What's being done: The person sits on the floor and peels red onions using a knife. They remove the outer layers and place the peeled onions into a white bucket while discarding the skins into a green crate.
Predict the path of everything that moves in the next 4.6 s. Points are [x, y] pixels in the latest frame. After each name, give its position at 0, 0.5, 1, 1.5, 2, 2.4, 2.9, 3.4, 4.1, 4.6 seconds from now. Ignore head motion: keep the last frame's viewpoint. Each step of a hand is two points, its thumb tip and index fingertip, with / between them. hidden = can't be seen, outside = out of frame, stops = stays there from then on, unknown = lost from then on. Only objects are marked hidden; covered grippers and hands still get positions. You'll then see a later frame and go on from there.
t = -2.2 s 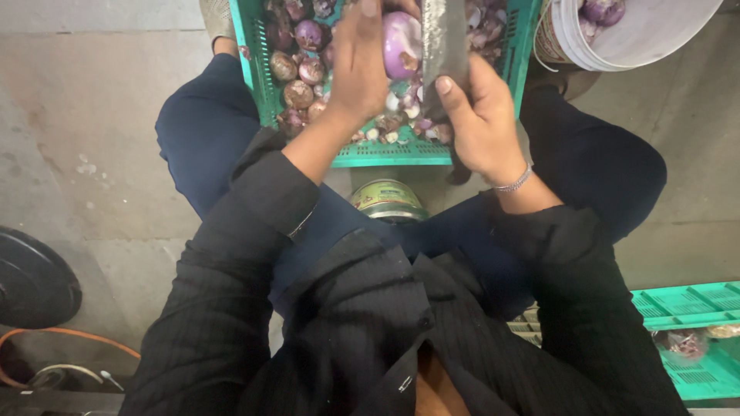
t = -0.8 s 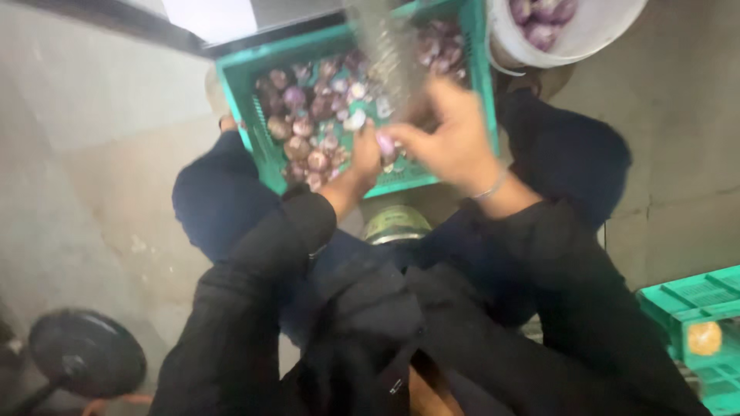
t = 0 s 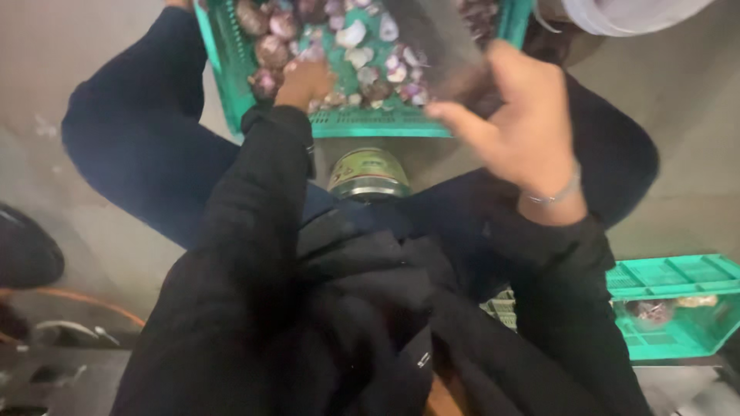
large knife with black handle: [443, 52] [407, 69] [412, 59] [391, 53] [457, 31] [385, 68] [373, 64] [349, 58] outside outside
large red onion: hidden hidden hidden hidden [378, 23] [293, 24] [306, 21] [319, 8] [349, 27] [390, 58]
right hand: [430, 117]/[471, 83] [409, 121]/[441, 100] [409, 106]/[435, 90] [401, 108]/[434, 94] [430, 73]/[451, 56] [383, 93]/[376, 71] [372, 95]/[365, 75] [354, 104]/[340, 96] [404, 88]/[426, 46] [402, 85]/[430, 26]

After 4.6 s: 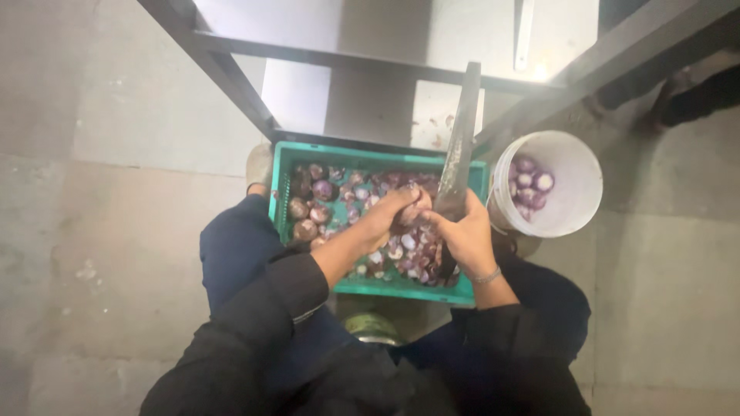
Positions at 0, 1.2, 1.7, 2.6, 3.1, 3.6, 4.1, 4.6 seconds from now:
large knife with black handle: [454, 176] [424, 187] [424, 193] [458, 185] [419, 195] [421, 195] [411, 199] [403, 202]
large red onion: [414, 206] [394, 181] [395, 188] [401, 205] [389, 187] [394, 194] [392, 187] [383, 181]
left hand: [417, 189]/[420, 210] [379, 149]/[408, 166] [382, 159]/[402, 169] [397, 171]/[415, 189] [379, 158]/[400, 167] [380, 166]/[399, 179] [378, 168]/[396, 167] [368, 161]/[397, 169]
right hand: [423, 213]/[437, 190] [422, 207]/[416, 203] [420, 203]/[412, 200] [428, 202]/[448, 183] [418, 213]/[414, 207] [416, 209]/[410, 201] [408, 211]/[400, 207] [403, 218]/[395, 217]

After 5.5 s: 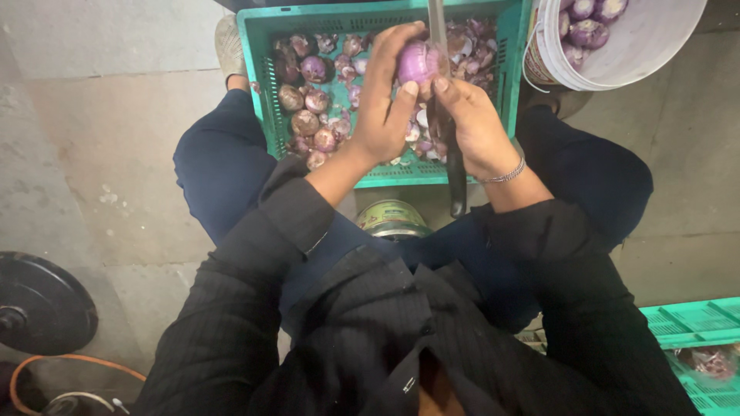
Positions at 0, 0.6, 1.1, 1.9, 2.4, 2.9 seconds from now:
large knife with black handle: [444, 83] [440, 57] [462, 46] [455, 49] [451, 54] [460, 51]
large red onion: [417, 66] [411, 64] [401, 57] [414, 55] [407, 60] [396, 50]
left hand: [411, 84]/[415, 33] [402, 83]/[406, 35] [370, 40]/[400, 26] [397, 52]/[415, 30] [421, 96]/[411, 10] [396, 75]/[393, 9]
right hand: [445, 80]/[424, 100] [431, 80]/[424, 87] [434, 92]/[457, 78] [453, 74]/[464, 73] [449, 81]/[454, 78] [455, 79]/[461, 78]

